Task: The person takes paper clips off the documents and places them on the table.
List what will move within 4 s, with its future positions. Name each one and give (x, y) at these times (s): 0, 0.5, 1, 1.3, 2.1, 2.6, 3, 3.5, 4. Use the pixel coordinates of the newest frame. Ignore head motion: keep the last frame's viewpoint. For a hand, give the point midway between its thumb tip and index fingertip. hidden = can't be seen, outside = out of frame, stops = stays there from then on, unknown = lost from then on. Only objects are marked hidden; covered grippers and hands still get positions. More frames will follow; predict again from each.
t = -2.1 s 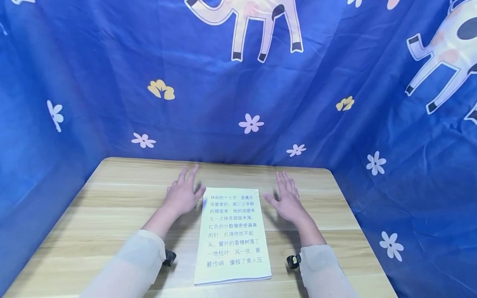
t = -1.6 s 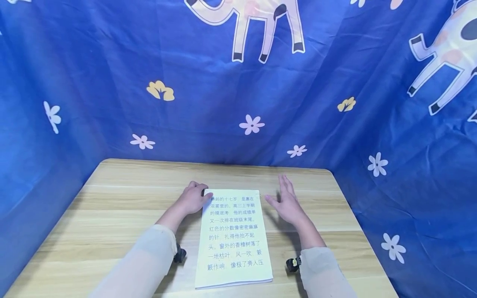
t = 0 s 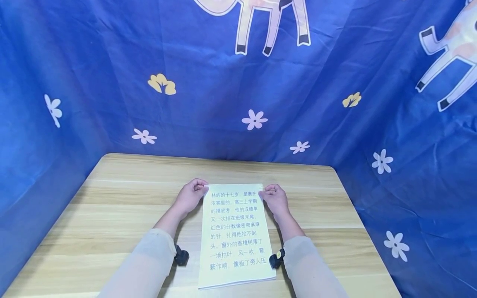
right hand: (250, 192) (247, 192) (249, 192) (249, 192) (254, 189) (259, 188) (268, 187) (274, 189) (274, 188)

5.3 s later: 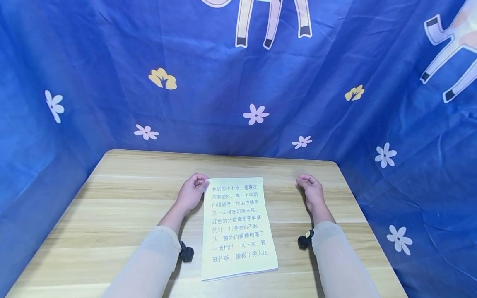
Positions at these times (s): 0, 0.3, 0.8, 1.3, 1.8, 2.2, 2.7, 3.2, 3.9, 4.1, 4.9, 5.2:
right hand: (286, 178) (299, 174) (295, 172) (267, 172) (248, 178) (247, 180) (249, 180) stops

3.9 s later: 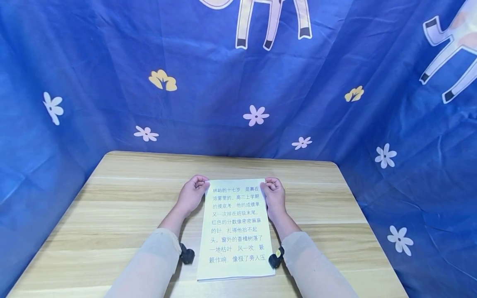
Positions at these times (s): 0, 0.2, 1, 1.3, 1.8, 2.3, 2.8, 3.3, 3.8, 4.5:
small yellow paper clip: hidden hidden hidden hidden hidden (266, 181) (274, 178) (287, 177) (295, 182) (292, 186)
right hand: (250, 183) (250, 183) (251, 183) (250, 183) (253, 183) (254, 182) (260, 180) (274, 178) (283, 182) (280, 186)

